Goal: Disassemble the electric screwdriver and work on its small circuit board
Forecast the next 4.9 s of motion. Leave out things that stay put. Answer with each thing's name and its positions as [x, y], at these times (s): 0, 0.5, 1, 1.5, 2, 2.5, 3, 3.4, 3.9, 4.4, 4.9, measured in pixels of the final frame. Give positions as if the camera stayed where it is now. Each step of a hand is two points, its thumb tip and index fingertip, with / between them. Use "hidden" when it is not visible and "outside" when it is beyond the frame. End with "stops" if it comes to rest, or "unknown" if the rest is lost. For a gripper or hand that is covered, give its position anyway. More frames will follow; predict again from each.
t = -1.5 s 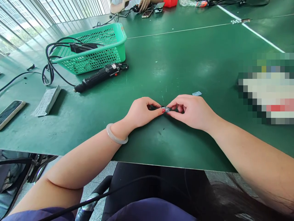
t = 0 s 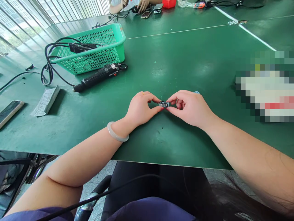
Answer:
small grey switch board module: [164, 104] [164, 103] [160, 102] [152, 109] [85, 117] [87, 121] [89, 124] [89, 124] [83, 128] [84, 128] [88, 127]
left hand: [162, 107]/[159, 104] [162, 107]/[160, 104] [166, 102]/[164, 100] [156, 112]/[160, 110] [91, 117]/[91, 112] [87, 126]/[95, 119] [91, 125]/[89, 121] [91, 124]/[90, 121] [90, 127]/[89, 121] [91, 128]/[89, 124] [90, 127]/[91, 123]
right hand: [169, 108]/[168, 106] [168, 108]/[168, 105] [164, 109]/[167, 108] [165, 131]/[162, 125] [222, 136]/[219, 138] [224, 137]/[220, 138] [223, 137]/[220, 137] [226, 137]/[222, 137] [224, 137]/[221, 136] [224, 137]/[221, 137] [221, 137]/[218, 137]

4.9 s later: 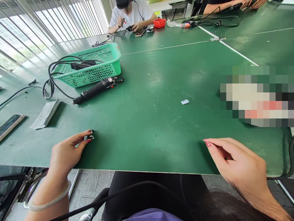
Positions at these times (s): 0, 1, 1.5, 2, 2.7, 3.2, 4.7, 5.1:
small grey switch board module: [86, 138] [148, 130] [86, 135] [94, 130] [154, 122] [148, 112] [153, 114] [153, 113]
small slotted metal contact strip: [91, 138] [153, 132] [156, 130] stops
left hand: [88, 138]/[89, 133] [146, 132]/[150, 130] [90, 137]/[88, 135] [98, 132]/[97, 131] [152, 126]/[152, 125] [152, 117]/[154, 114] [154, 119]/[158, 111] [155, 117]/[158, 110]
right hand: [209, 143]/[206, 143] [208, 144]/[206, 144] [207, 143]/[205, 143] [206, 143]/[204, 143] [206, 143]/[203, 143] [157, 130]/[155, 124] [157, 113]/[157, 117] [156, 113]/[156, 117]

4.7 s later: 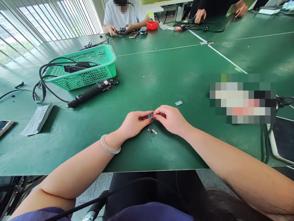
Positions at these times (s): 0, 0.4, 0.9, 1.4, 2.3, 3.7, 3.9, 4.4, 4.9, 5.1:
small grey switch board module: [150, 116] [150, 116] [146, 112] [147, 113] [151, 114] [149, 115] [149, 115] [149, 116] [153, 120] [152, 120]
left hand: [152, 121]/[155, 113] [152, 120]/[154, 112] [150, 115]/[148, 110] [150, 118]/[149, 111] [155, 114]/[147, 116] [151, 118]/[145, 116] [151, 118]/[145, 116] [151, 119]/[146, 116] [155, 123]/[150, 120] [156, 123]/[151, 120]
right hand: [154, 115]/[154, 119] [153, 115]/[153, 119] [154, 122]/[154, 122] [152, 133]/[150, 132] [152, 113]/[155, 116] [149, 134]/[149, 138] [159, 122]/[158, 126] [154, 129]/[152, 132] [156, 118]/[153, 120] [155, 119]/[152, 121]

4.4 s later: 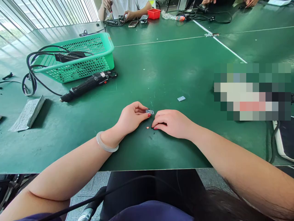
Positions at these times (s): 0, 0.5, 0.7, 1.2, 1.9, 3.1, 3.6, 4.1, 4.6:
small grey switch board module: [150, 112] [153, 116] [152, 116] [155, 115] [153, 115] [153, 114] [155, 120] [155, 120] [153, 114]
left hand: [151, 115]/[146, 112] [156, 119]/[150, 116] [157, 120]/[151, 116] [156, 118]/[150, 114] [157, 118]/[150, 113] [156, 115]/[151, 112] [159, 121]/[152, 118] [158, 120]/[152, 119] [153, 113]/[148, 113]
right hand: [154, 125]/[152, 129] [157, 114]/[154, 116] [156, 115]/[153, 117] [159, 112]/[152, 111] [158, 114]/[153, 115] [162, 108]/[159, 115] [161, 114]/[156, 122] [159, 115]/[156, 121] [161, 123]/[161, 123]

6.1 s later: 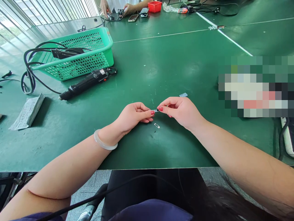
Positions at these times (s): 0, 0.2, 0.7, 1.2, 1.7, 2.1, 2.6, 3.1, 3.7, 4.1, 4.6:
small grey switch board module: [154, 111] [154, 111] [154, 111] [154, 111] [154, 112] [154, 113] [154, 111] [155, 112] [161, 107] stops
left hand: [157, 112]/[148, 113] [157, 113]/[148, 112] [157, 117]/[146, 112] [156, 116]/[146, 111] [157, 115]/[147, 112] [157, 117]/[147, 114] [157, 115]/[146, 113] [157, 116]/[146, 113] [157, 124]/[156, 123] [157, 124]/[159, 129] [160, 126]/[152, 123]
right hand: [156, 109]/[158, 110] [155, 112]/[155, 108] [158, 114]/[155, 110] [158, 112]/[156, 109] [159, 113]/[158, 113] [159, 113]/[159, 115] [160, 112]/[159, 115] [157, 114]/[156, 110] [163, 110]/[164, 108] stops

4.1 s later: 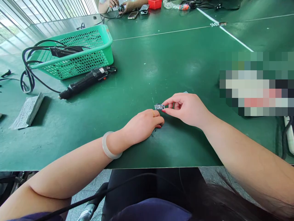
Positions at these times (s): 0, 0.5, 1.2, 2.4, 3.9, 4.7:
small grey switch board module: [159, 107] [160, 105] [160, 106] [160, 107] [156, 114] [156, 110]
small slotted metal contact strip: [157, 123] [156, 122] [156, 122] [158, 122] [154, 114] [155, 110]
left hand: [158, 123]/[159, 128] [161, 125]/[152, 122] [154, 118]/[152, 119] [155, 118]/[154, 119] [152, 113]/[152, 113] [154, 113]/[151, 109]
right hand: [162, 110]/[162, 108] [164, 109]/[163, 107] [163, 109]/[163, 107] [164, 110]/[164, 108] [158, 118]/[160, 116] [160, 114]/[159, 111]

